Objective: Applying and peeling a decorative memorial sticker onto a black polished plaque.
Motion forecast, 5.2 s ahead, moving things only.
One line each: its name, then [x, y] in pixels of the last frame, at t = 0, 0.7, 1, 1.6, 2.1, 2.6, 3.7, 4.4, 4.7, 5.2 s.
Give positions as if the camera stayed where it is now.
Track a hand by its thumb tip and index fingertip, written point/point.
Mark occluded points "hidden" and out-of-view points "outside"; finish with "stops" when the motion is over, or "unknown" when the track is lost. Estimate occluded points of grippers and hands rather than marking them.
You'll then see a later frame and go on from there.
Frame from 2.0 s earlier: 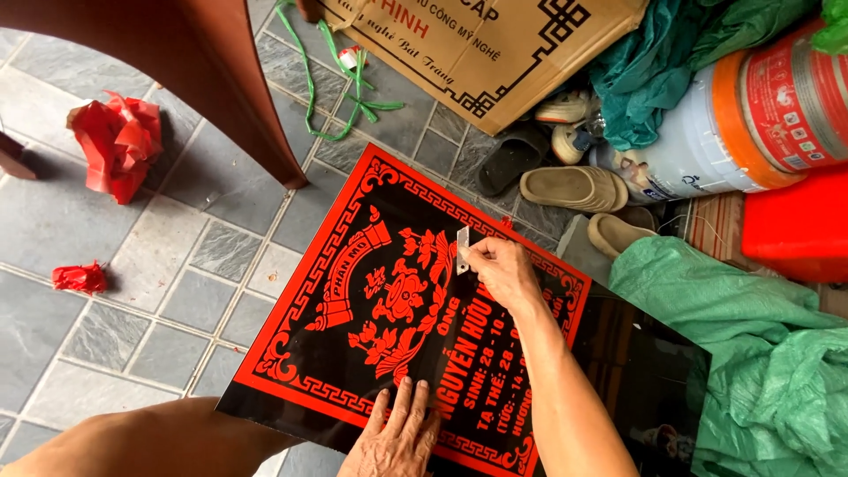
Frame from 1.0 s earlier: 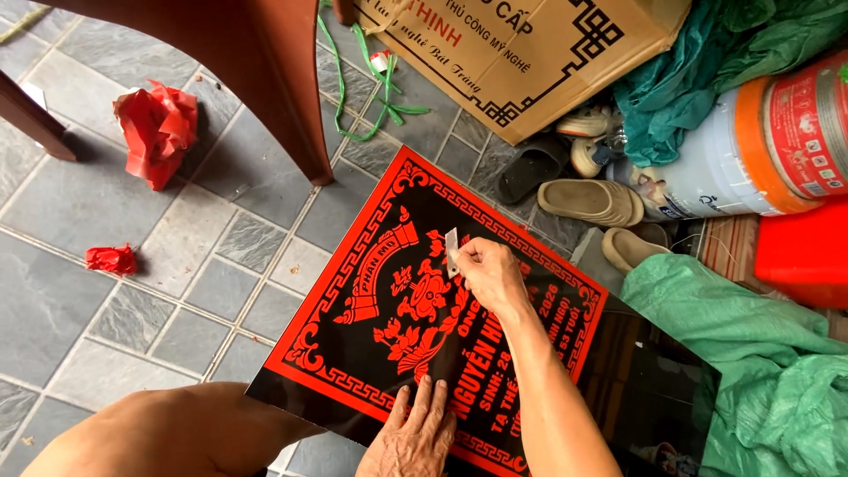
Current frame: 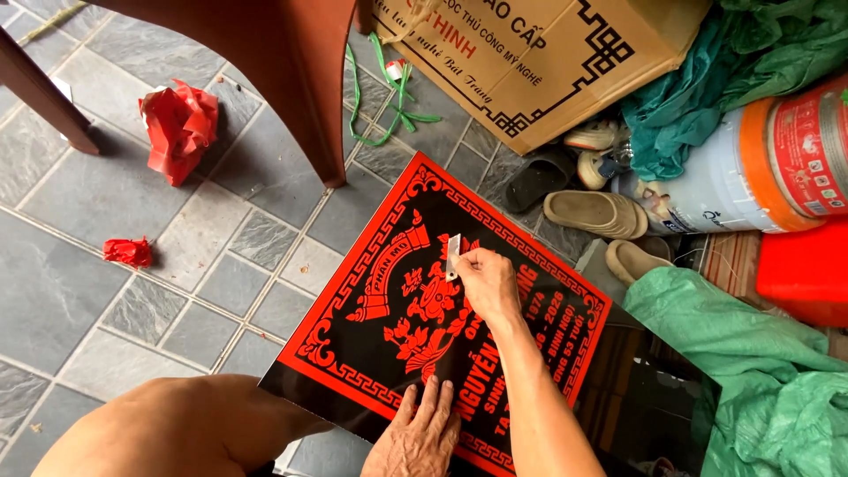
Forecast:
small metal razor blade: [453, 256] [411, 252] [411, 248] [416, 239] [425, 230] [379, 299] [433, 337] [481, 396] [478, 398] [494, 432]
left hand: [450, 447]/[451, 418] [452, 446]/[452, 416] [451, 447]/[452, 419] [453, 448]/[454, 420] [451, 447]/[454, 418] [450, 449]/[451, 416] outside/[453, 444] outside/[452, 437] outside/[451, 436] outside
right hand: [456, 255]/[457, 271] [415, 249]/[421, 264] [411, 246]/[419, 259] [419, 239]/[420, 251] [428, 232]/[429, 244] [384, 297]/[391, 311] [433, 341]/[437, 352] [483, 396]/[482, 408] [479, 399]/[480, 411] [498, 435]/[496, 448]

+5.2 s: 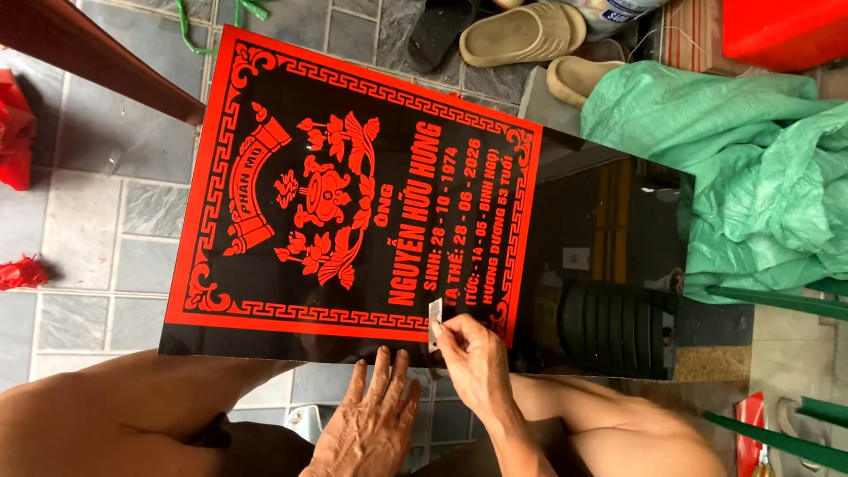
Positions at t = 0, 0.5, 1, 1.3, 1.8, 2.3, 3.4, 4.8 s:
small metal razor blade: [435, 323] [447, 331] [488, 332] [517, 307] [508, 253] [519, 196] [497, 179] [507, 197]
left hand: [409, 431]/[413, 384] [418, 423]/[419, 366] [421, 409]/[419, 357] [422, 410]/[426, 351] [411, 381]/[421, 347] [410, 376]/[419, 348] [412, 377]/[424, 346] [419, 393]/[428, 343]
right hand: [438, 325]/[441, 338] [450, 333]/[453, 346] [490, 335]/[495, 347] [524, 310]/[526, 317] [516, 255]/[523, 263] [523, 199]/[528, 208] [499, 182]/[500, 190] [507, 199]/[506, 209]

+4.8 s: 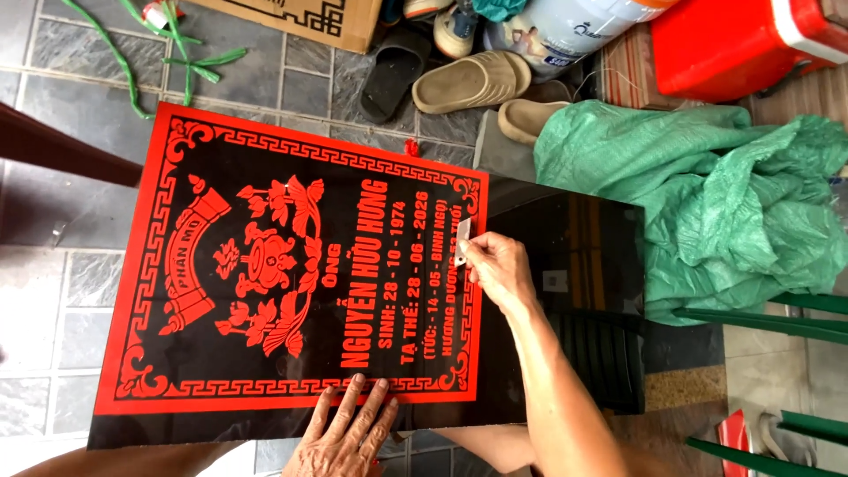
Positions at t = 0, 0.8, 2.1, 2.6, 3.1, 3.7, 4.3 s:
small metal razor blade: [462, 241] [453, 256] [452, 286] [448, 314] [451, 330] [455, 339] [430, 344]
left hand: [387, 457]/[392, 402] [378, 462]/[391, 400] [380, 467]/[393, 397] stops
right hand: [463, 243]/[463, 253] [454, 260]/[455, 268] [454, 292]/[454, 298] [449, 319]/[450, 327] [452, 334]/[453, 344] [454, 346]/[455, 354] [433, 348]/[433, 355]

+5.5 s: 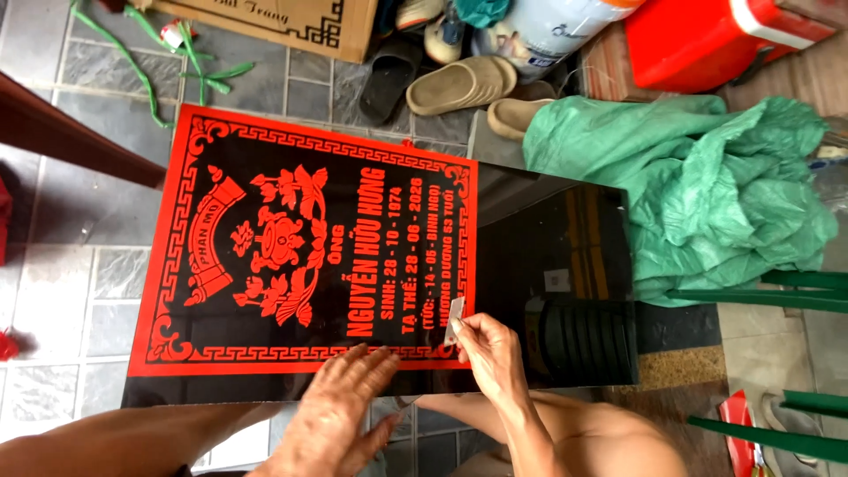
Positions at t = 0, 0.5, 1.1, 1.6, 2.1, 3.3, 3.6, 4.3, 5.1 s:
small metal razor blade: [454, 319] [464, 315] [445, 289] [439, 287] [433, 263] [439, 234] [444, 235] [439, 212] [417, 210]
right hand: [453, 322]/[452, 331] [464, 316]/[463, 327] [446, 293]/[446, 303] [438, 288]/[439, 301] [433, 265]/[435, 277] [439, 234]/[440, 246] [444, 234]/[444, 246] [439, 213]/[441, 223] [422, 210]/[423, 221]

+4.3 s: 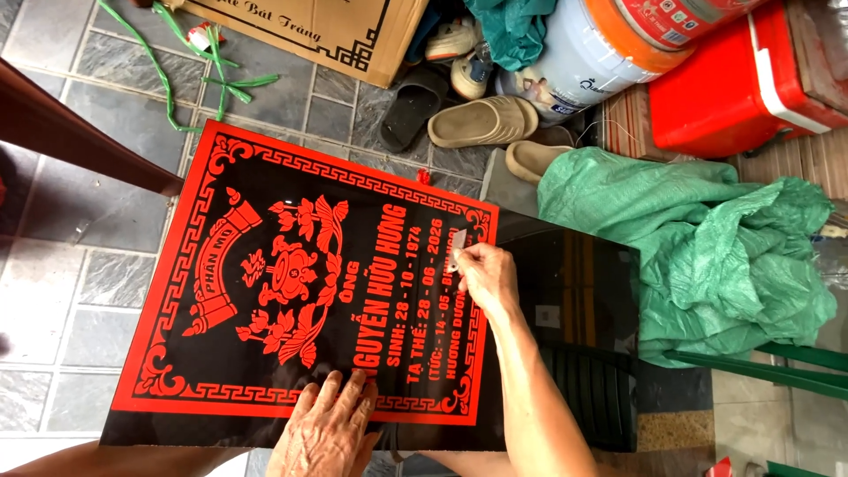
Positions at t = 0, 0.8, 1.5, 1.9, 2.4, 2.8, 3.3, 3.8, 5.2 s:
small metal razor blade: [456, 250] [436, 248] [442, 368] [412, 391] [451, 423] [463, 411] [477, 417] [410, 350] [416, 300]
left hand: [374, 440]/[374, 380] [377, 438]/[374, 379] outside/[391, 462] outside/[393, 451] outside/[391, 450] outside/[389, 446] outside/[395, 447] outside/[391, 434] outside/[388, 439]
right hand: [456, 251]/[457, 262] [440, 249]/[440, 259] [445, 373]/[442, 382] [416, 401]/[416, 413] [456, 433]/[454, 441] [467, 415]/[466, 428] [473, 416]/[474, 425] [416, 354]/[414, 361] [418, 304]/[418, 315]

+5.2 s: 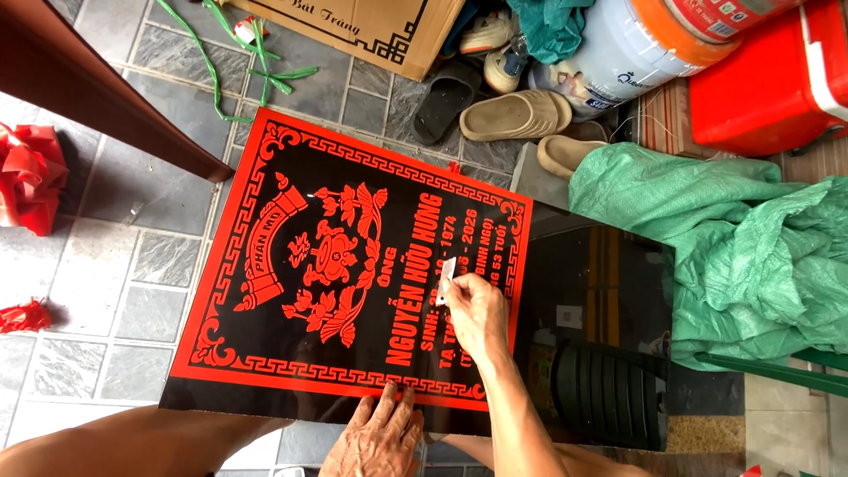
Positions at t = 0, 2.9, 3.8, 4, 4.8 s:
small metal razor blade: [445, 281] [546, 250] [568, 300] [573, 311] [573, 311]
right hand: [447, 285]/[447, 296] [546, 249]/[545, 259] [513, 303]/[504, 257] [506, 339]/[498, 291] [445, 424]/[456, 376]

